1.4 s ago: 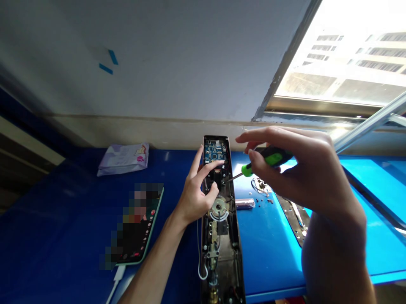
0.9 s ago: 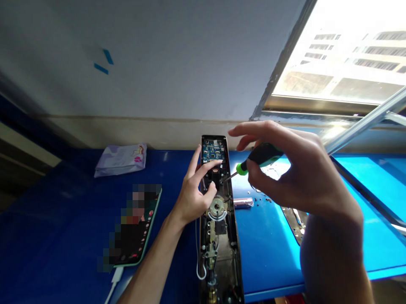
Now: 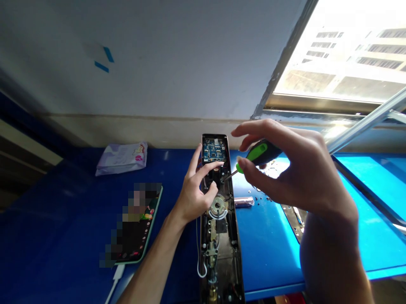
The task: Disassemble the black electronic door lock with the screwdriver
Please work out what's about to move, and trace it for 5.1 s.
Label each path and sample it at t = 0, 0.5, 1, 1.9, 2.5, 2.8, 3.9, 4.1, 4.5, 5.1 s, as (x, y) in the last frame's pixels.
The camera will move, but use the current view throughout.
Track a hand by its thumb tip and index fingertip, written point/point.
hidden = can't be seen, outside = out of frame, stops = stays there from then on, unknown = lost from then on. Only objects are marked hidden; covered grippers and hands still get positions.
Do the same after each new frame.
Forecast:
green and black screwdriver: (252, 158) (254, 157) (274, 145) (295, 157) (307, 156) (308, 154) (245, 133) (244, 138) (240, 138) (238, 143)
left hand: (213, 180)/(222, 164) (213, 180)/(221, 164) (223, 179)/(224, 176) (249, 170)/(252, 178) (249, 184)/(254, 192) (255, 177)/(260, 180) (222, 170)/(223, 145) stops
right hand: (240, 162)/(230, 144) (247, 157)/(233, 139) (260, 151)/(254, 127) (287, 159)/(274, 142) (300, 158)/(284, 144) (300, 156)/(287, 141) (235, 139)/(236, 122) (233, 147)/(231, 129) (230, 139)/(232, 129) (232, 150)/(225, 136)

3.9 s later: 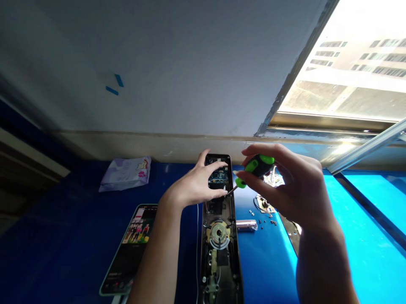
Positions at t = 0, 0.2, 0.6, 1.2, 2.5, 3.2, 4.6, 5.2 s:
green and black screwdriver: (251, 171) (250, 178) (246, 177) (244, 185) (261, 185) (263, 183) (262, 185) (267, 188)
right hand: (241, 175)/(242, 159) (239, 185)/(237, 168) (236, 176)/(238, 167) (238, 190)/(231, 176) (245, 180)/(243, 171) (254, 181)/(240, 157) (241, 183)/(239, 172) (259, 188)/(241, 170)

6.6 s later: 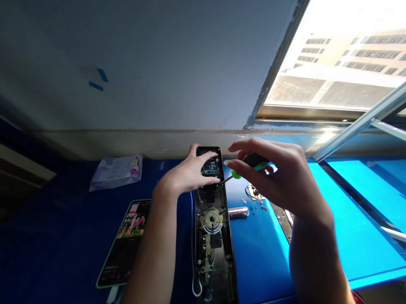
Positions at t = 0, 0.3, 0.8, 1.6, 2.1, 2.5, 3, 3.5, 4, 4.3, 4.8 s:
green and black screwdriver: (247, 165) (246, 165) (247, 167) (245, 163) (246, 163) (277, 151) (290, 156) (278, 163) (289, 142) (263, 142) (228, 148)
left hand: (218, 180)/(217, 154) (217, 180)/(216, 153) (217, 181)/(216, 154) (218, 179)/(216, 153) (212, 166)/(216, 153) (228, 178)/(234, 172) (239, 181)/(242, 190) (241, 177)/(250, 179) (220, 159)/(224, 153) (201, 169)/(201, 157) (191, 179)/(201, 176)
right hand: (232, 166)/(229, 158) (238, 168)/(226, 146) (239, 163)/(229, 153) (234, 166)/(226, 151) (237, 161)/(229, 145) (271, 151)/(274, 129) (281, 154)/(279, 137) (271, 165)/(264, 154) (276, 145)/(298, 117) (251, 150)/(267, 122) (222, 156)/(227, 119)

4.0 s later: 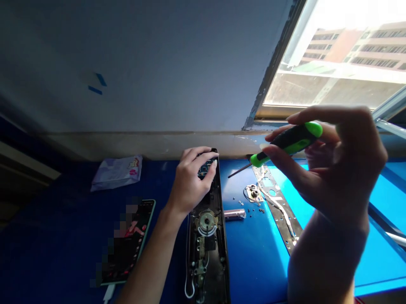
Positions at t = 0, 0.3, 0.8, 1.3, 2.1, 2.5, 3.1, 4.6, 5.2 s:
green and black screwdriver: (276, 148) (248, 149) (214, 154) (190, 160) (196, 164) (192, 162) (202, 161) (202, 161) (208, 163)
left hand: (214, 162)/(219, 156) (196, 171)/(197, 160) (186, 181)/(197, 178) (184, 181)/(198, 179) (188, 179)/(194, 168) stops
right hand: (264, 151)/(284, 123) (238, 156)/(250, 129) (211, 161)/(210, 126) (192, 167)/(176, 142) (191, 162)/(189, 159) (174, 154)/(171, 152) (193, 158)/(180, 150) (187, 161)/(182, 149) (191, 153)/(188, 152)

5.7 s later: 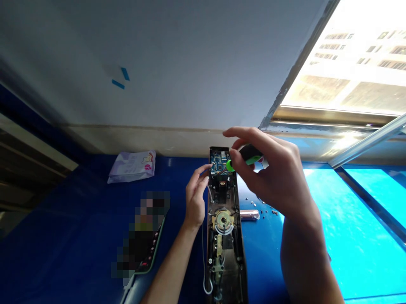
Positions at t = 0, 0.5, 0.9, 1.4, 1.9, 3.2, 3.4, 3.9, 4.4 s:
green and black screwdriver: (241, 159) (241, 160) (240, 159) (242, 159) (286, 150) (334, 179) (331, 178) (329, 177) (325, 163)
left hand: (208, 176)/(211, 166) (208, 175)/(212, 166) (208, 175)/(211, 166) (208, 175)/(211, 165) (223, 183)/(225, 175) (249, 189)/(252, 196) (246, 190)/(251, 197) (250, 194)/(256, 202) (247, 172)/(254, 169)
right hand: (233, 156)/(223, 140) (233, 160)/(222, 139) (232, 162)/(223, 142) (236, 158)/(227, 142) (276, 153)/(284, 127) (325, 178)/(310, 162) (325, 178)/(309, 160) (321, 180)/(308, 162) (312, 165)/(313, 138)

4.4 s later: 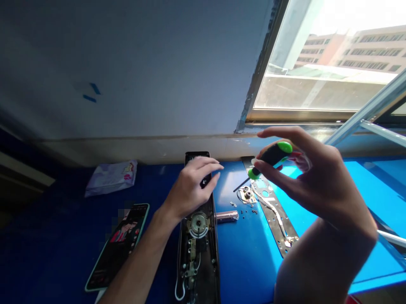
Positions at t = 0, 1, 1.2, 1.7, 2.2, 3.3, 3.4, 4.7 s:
green and black screwdriver: (265, 161) (210, 153) (210, 155) (215, 154) (213, 158) (214, 163) (214, 163) (215, 159)
left hand: (217, 175)/(224, 171) (200, 191)/(206, 177) (201, 191)/(206, 177) (200, 190)/(204, 178) (200, 191)/(203, 176) (200, 193)/(187, 165) (200, 193)/(188, 166) (198, 192)/(191, 169)
right hand: (255, 164)/(255, 140) (200, 157)/(198, 142) (200, 159)/(199, 146) (193, 144)/(216, 153) (207, 154)/(199, 150) (199, 158)/(201, 161) (202, 156)/(196, 153) (210, 158)/(198, 140)

